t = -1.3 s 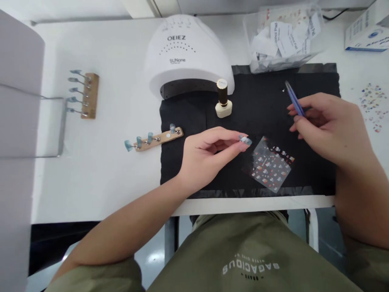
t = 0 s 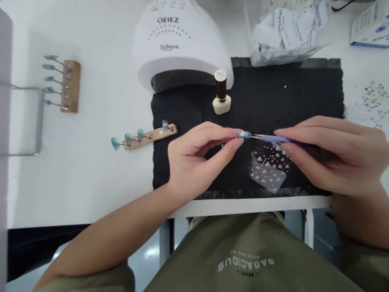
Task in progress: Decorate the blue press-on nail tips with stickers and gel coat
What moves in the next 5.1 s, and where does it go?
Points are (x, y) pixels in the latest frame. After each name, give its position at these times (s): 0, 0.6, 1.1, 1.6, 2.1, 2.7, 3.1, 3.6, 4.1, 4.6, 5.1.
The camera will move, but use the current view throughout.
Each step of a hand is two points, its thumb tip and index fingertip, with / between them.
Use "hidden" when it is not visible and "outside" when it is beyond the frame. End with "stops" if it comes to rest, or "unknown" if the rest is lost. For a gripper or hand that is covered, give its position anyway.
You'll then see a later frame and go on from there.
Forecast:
blue press-on nail tip on a metal holder: (244, 134) (245, 135) (245, 135) (245, 135) (245, 136) (246, 144) (244, 141) (242, 129) (198, 96) (197, 100) (238, 139)
blue tweezers: (272, 139) (273, 138) (273, 140) (273, 140) (274, 141) (271, 143) (270, 140) (293, 105) (291, 109) stops
cream gel polish bottle: (222, 104) (222, 104) (222, 104) (222, 104) (222, 104) (222, 104) (222, 104) (222, 104) (222, 104) (224, 117) (245, 145)
gold polish cap with brush: (221, 84) (221, 84) (221, 84) (221, 84) (221, 84) (221, 84) (221, 84) (221, 84) (221, 84) (245, 83) (273, 107)
left hand: (244, 141)/(247, 139) (242, 142)/(250, 140) (242, 142)/(249, 140) (242, 141)/(249, 140) (239, 141)/(251, 137) (236, 140)/(250, 137) (237, 140)/(248, 137) (238, 136)/(240, 133) (200, 109)/(197, 104) (203, 113)/(201, 105) (240, 141)/(236, 137)
right hand: (282, 146)/(273, 143) (282, 146)/(272, 142) (282, 148)/(269, 143) (284, 147)/(270, 143) (284, 146)/(270, 144) (281, 149)/(273, 144) (283, 146)/(274, 142) (294, 114)/(286, 106) (254, 115)/(253, 83) (218, 110)/(228, 103) (260, 92)/(263, 122)

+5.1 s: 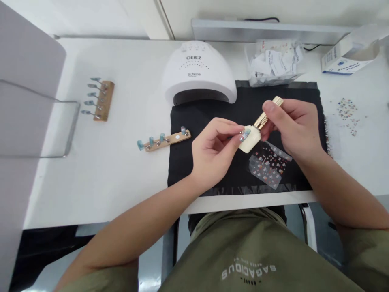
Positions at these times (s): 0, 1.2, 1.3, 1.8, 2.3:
blue press-on nail tip on a metal holder: (245, 135) (245, 133) (245, 134) (237, 127) (234, 125)
cream gel polish bottle: (250, 140) (248, 139) (249, 139) (245, 134) (244, 132)
gold polish cap with brush: (268, 113) (271, 119) (271, 119) (295, 100) (278, 105)
left hand: (247, 136)/(243, 134) (248, 137)/(248, 135) (248, 137)/(248, 135) (244, 132)/(236, 130) (242, 133)/(232, 129)
right hand: (259, 103)/(261, 124) (266, 138)/(261, 112) (262, 138)/(257, 110) (281, 91)/(285, 100) (263, 99)/(269, 106)

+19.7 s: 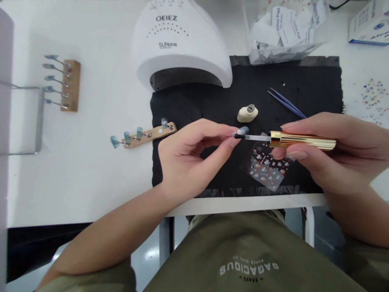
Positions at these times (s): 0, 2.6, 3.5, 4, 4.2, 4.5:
blue press-on nail tip on a metal holder: (242, 131) (238, 132) (242, 132) (240, 131) (240, 133) (246, 139)
gold polish cap with brush: (303, 141) hidden (306, 143) (308, 132) (320, 121) (336, 124)
left hand: (245, 138)/(242, 139) (236, 138)/(246, 135) (239, 137)/(246, 138) (237, 137)/(243, 137) (235, 134)/(244, 135) (238, 137)/(249, 142)

